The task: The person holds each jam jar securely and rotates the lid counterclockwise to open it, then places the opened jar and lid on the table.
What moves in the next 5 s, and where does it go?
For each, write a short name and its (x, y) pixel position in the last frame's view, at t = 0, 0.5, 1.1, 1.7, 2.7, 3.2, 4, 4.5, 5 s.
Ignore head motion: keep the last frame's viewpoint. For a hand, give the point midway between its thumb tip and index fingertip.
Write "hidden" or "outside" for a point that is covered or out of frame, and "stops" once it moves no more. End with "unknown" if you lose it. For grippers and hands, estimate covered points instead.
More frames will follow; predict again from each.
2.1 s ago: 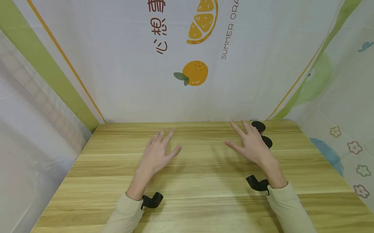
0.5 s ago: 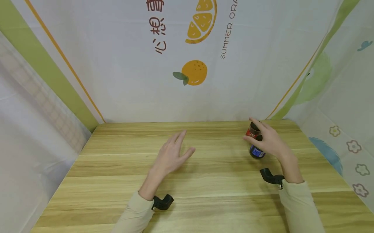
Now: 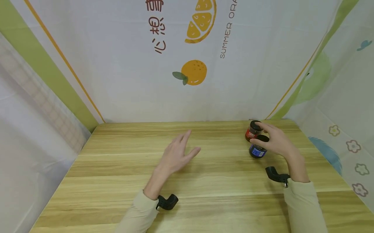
left hand: (193, 139) (198, 138) (205, 139) (215, 142) unknown
right hand: (251, 132) (255, 136) (255, 140) (256, 140) stops

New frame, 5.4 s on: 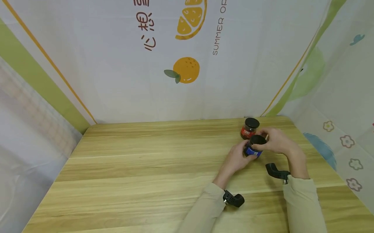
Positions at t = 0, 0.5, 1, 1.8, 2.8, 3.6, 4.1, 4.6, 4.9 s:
blue-labeled glass jam jar: (254, 149) (255, 147) (252, 144) (247, 143) (237, 145) (227, 145) (225, 145) (216, 148) (211, 149)
black jar lid with white inside: (258, 140) (258, 138) (258, 136) (254, 135) (243, 137) (234, 138) (230, 138) (221, 140) (215, 141)
left hand: (252, 149) (253, 147) (251, 144) (248, 143) (240, 146) (231, 147) (228, 146) (220, 149) (215, 150)
right hand: (252, 144) (253, 142) (252, 139) (248, 137) (237, 139) (228, 140) (224, 140) (214, 144) (208, 146)

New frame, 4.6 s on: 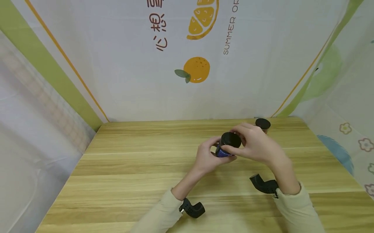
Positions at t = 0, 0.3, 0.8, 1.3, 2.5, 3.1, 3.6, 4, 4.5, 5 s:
blue-labeled glass jam jar: (226, 148) (220, 148) (210, 149) (209, 150) (210, 154) (210, 164) (207, 170) (206, 164) (204, 150) (203, 147)
black jar lid with white inside: (231, 140) (225, 141) (214, 141) (213, 142) (213, 145) (212, 152) (210, 156) (209, 151) (209, 141) (210, 140)
left hand: (230, 149) (224, 150) (214, 150) (213, 152) (213, 160) (210, 168) (208, 171) (208, 166) (209, 154) (207, 147)
right hand: (224, 144) (218, 145) (208, 146) (206, 145) (204, 148) (204, 157) (202, 159) (200, 152) (204, 143) (204, 142)

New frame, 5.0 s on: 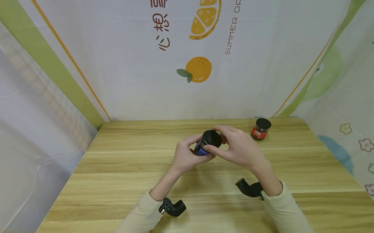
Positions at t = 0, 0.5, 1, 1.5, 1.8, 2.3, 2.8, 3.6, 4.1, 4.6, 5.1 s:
blue-labeled glass jam jar: (205, 146) (206, 148) (207, 152) (207, 158) (206, 159) (204, 156) (204, 154) (201, 147) (197, 144) (193, 140) (190, 137)
black jar lid with white inside: (212, 138) (213, 140) (213, 143) (212, 147) (211, 147) (209, 141) (209, 138) (210, 132) (210, 130) stops
left hand: (209, 146) (210, 150) (211, 155) (210, 160) (209, 160) (206, 157) (206, 155) (204, 149) (199, 145) (195, 141) (192, 138)
right hand: (206, 141) (207, 143) (207, 147) (206, 151) (205, 149) (203, 143) (203, 140) (204, 133) stops

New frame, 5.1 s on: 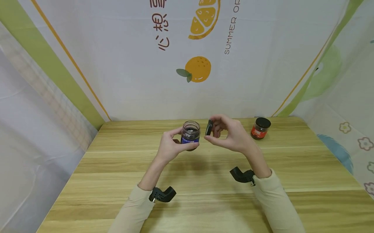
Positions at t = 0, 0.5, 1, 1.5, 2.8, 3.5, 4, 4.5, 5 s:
blue-labeled glass jam jar: (190, 137) (186, 134) (184, 133) (182, 135) (179, 139) stops
black jar lid with white inside: (209, 128) (207, 130) (207, 130) (203, 133) (201, 143) stops
left hand: (192, 137) (188, 134) (186, 133) (184, 135) (179, 139) stops
right hand: (205, 131) (203, 132) (203, 132) (199, 134) (197, 146) (198, 147) (199, 148) stops

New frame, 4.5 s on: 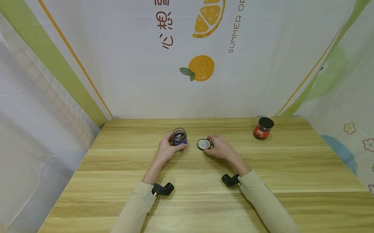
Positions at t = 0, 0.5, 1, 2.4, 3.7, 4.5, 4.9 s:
left hand: (180, 139) (180, 139) (180, 137) (173, 124) (175, 120) (188, 124) (193, 127)
right hand: (202, 146) (203, 145) (208, 136) (236, 120) (258, 117) (262, 119) (262, 121)

